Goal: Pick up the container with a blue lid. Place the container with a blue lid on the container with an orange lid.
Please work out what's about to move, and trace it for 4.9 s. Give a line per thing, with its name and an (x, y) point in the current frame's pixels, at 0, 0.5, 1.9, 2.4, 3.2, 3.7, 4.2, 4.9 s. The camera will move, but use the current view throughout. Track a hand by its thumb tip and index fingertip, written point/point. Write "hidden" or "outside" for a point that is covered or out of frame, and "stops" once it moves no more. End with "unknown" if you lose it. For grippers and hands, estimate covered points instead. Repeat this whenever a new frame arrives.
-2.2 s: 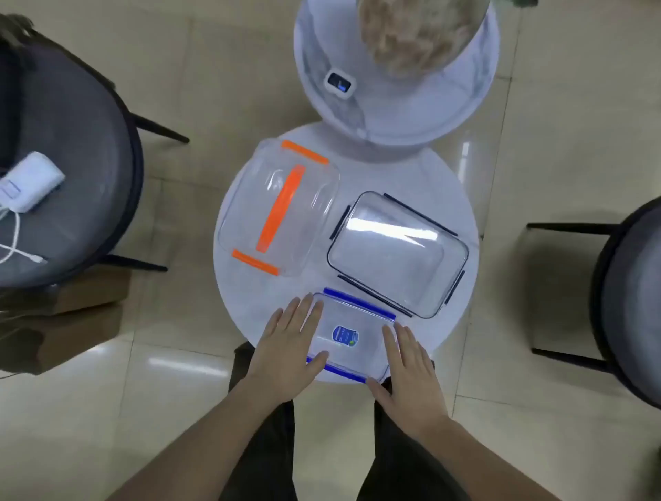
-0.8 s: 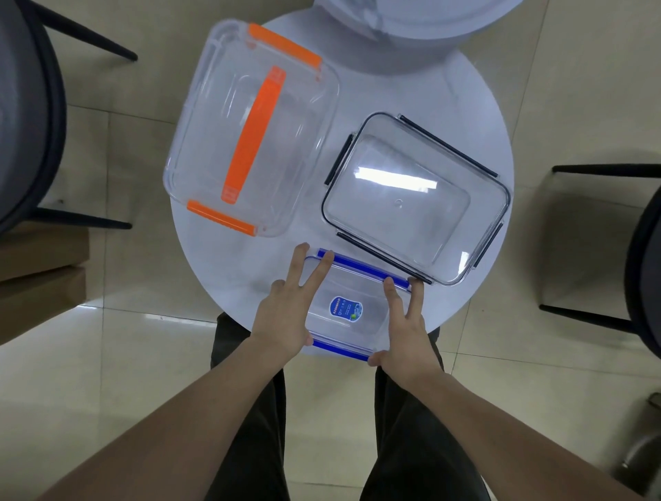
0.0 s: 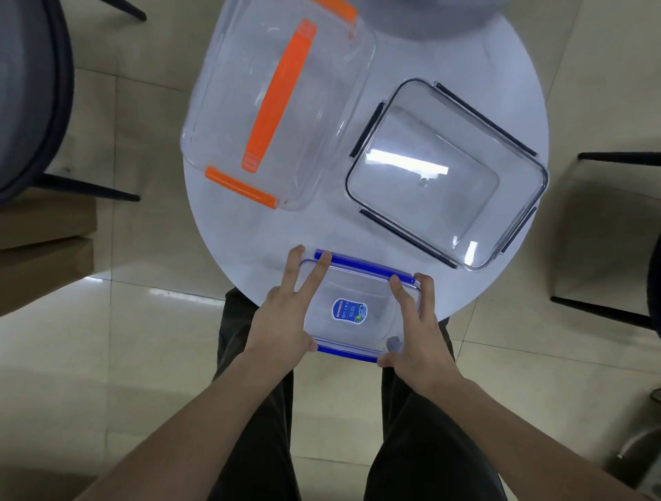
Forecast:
clear container with blue lid clips: (350, 310) (326, 313) (254, 125) (266, 85) (275, 83) (276, 83) (281, 83) (275, 94)
left hand: (321, 336)/(321, 251) (297, 357)/(280, 254) (269, 229)/(113, 93) (255, 173)/(141, 81) (161, 95)/(148, 89) (179, 102)/(160, 108) (198, 105)/(157, 107) (187, 112)/(145, 118)
right hand: (376, 350)/(387, 280) (362, 357)/(370, 271) (383, 53)/(369, 23) outside (334, 123)/(349, 116) (332, 112)/(347, 110) (327, 112)/(339, 117) (315, 120)/(334, 127)

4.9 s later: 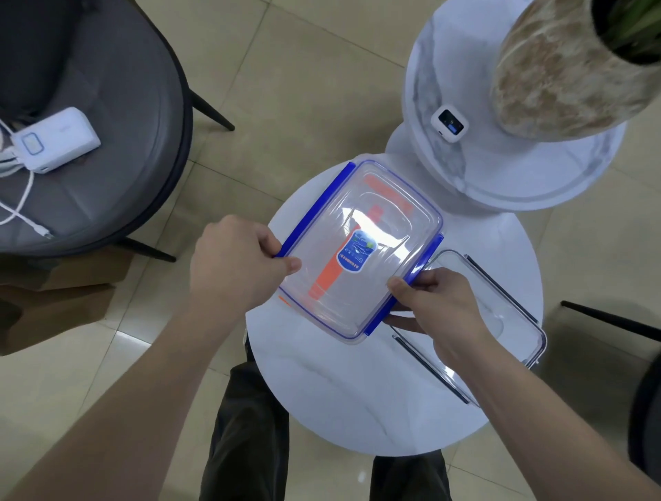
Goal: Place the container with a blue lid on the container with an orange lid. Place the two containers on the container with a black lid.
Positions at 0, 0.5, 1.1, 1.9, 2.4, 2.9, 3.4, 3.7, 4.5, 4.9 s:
clear container with blue lid clips: (357, 250) (358, 249) (359, 244) (359, 244) (359, 243) (360, 238) (364, 224) (388, 228) (543, 334) (545, 342)
clear container with orange handle and clips: (345, 253) (345, 253) (345, 253) (345, 253) (343, 250) (346, 250) (349, 244) (369, 247) (526, 341) (533, 344)
left hand: (300, 258)/(273, 260) (300, 258)/(273, 256) (258, 255)/(260, 258) (280, 276)/(273, 275) (279, 281)/(273, 273) (277, 279)/(273, 271) (272, 273)/(271, 264) (272, 275)/(271, 269) (413, 350)/(414, 341) (426, 357)/(422, 349)
right hand: (389, 282)/(397, 284) (387, 283)/(400, 283) (415, 264)/(410, 256) (414, 220)/(409, 223) (417, 217)/(413, 226) (416, 220)/(410, 224) (429, 222)/(421, 219) (460, 223)/(454, 220) (603, 318)/(603, 322) (610, 327)/(614, 327)

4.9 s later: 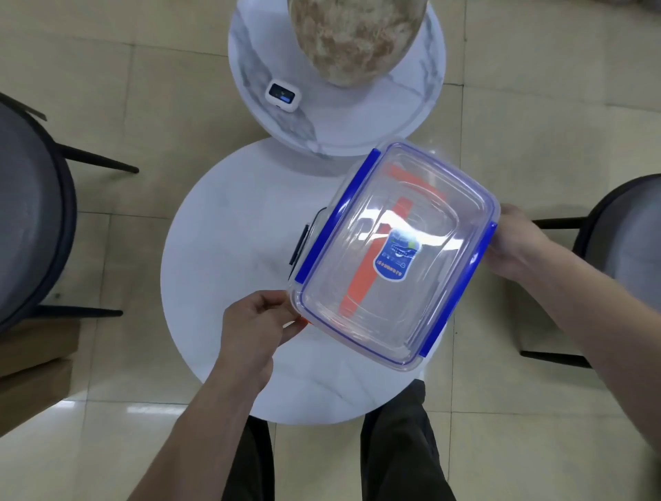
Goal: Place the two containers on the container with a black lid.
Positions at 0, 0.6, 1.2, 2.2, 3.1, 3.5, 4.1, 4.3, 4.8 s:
clear container with blue lid clips: (398, 254) (395, 255) (394, 248) (409, 263) (407, 281) (407, 281) (405, 280) stops
clear container with orange handle and clips: (376, 258) (373, 261) (375, 251) (388, 262) (388, 280) (389, 279) (387, 279) (390, 282) (385, 277)
left hand: (301, 306)/(297, 300) (299, 302)/(294, 298) (287, 276)/(288, 268) (298, 208)/(300, 215) (296, 268)/(292, 262) (298, 274)/(295, 262) (288, 280)/(290, 263) (289, 280)/(292, 261) (281, 309)/(281, 306)
right hand: (455, 222)/(452, 220) (459, 218)/(456, 218) (463, 238)/(457, 233) (454, 311)/(450, 296) (429, 362)/(422, 336) (430, 361)/(423, 345) (425, 361)/(424, 342) (425, 357)/(425, 338) (405, 370)/(392, 372)

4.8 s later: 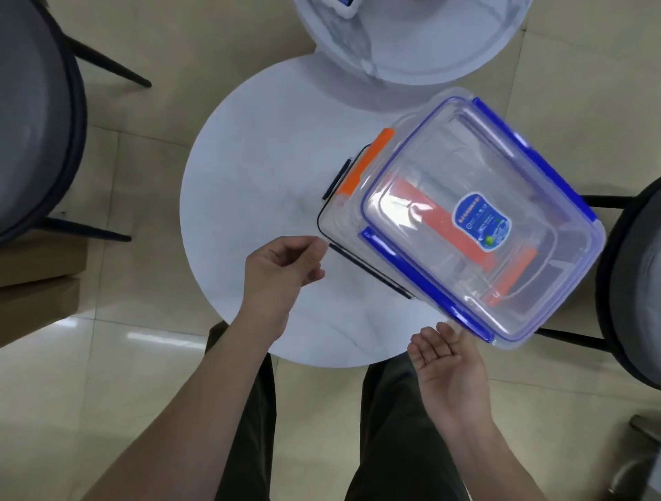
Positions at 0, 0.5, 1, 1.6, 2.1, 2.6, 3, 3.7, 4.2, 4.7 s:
clear container with blue lid clips: (481, 221) (481, 221) (481, 221) (481, 221) (505, 207) (546, 185) (585, 154) (622, 130) stops
clear container with orange handle and clips: (442, 223) (442, 223) (442, 223) (442, 223) (458, 215) (490, 191) (518, 164) (543, 148) stops
clear container with black lid clips: (405, 222) (405, 222) (405, 222) (405, 222) (410, 215) (438, 197) (464, 176) (487, 161) stops
left hand: (323, 244)/(322, 241) (326, 253)/(322, 259) (341, 240)/(329, 246) (346, 236)/(332, 246) (354, 226)/(338, 237) (375, 197)/(356, 206) (402, 169)/(379, 176) (428, 142)/(404, 146) (431, 138)/(408, 142) (432, 137)/(402, 146)
right hand: (444, 323)/(429, 324) (392, 302)/(386, 310) (390, 285)/(383, 296) (402, 277)/(386, 284) (407, 275)/(394, 282) (415, 252)/(401, 266) (429, 232)/(411, 246) (443, 209)/(423, 224) stops

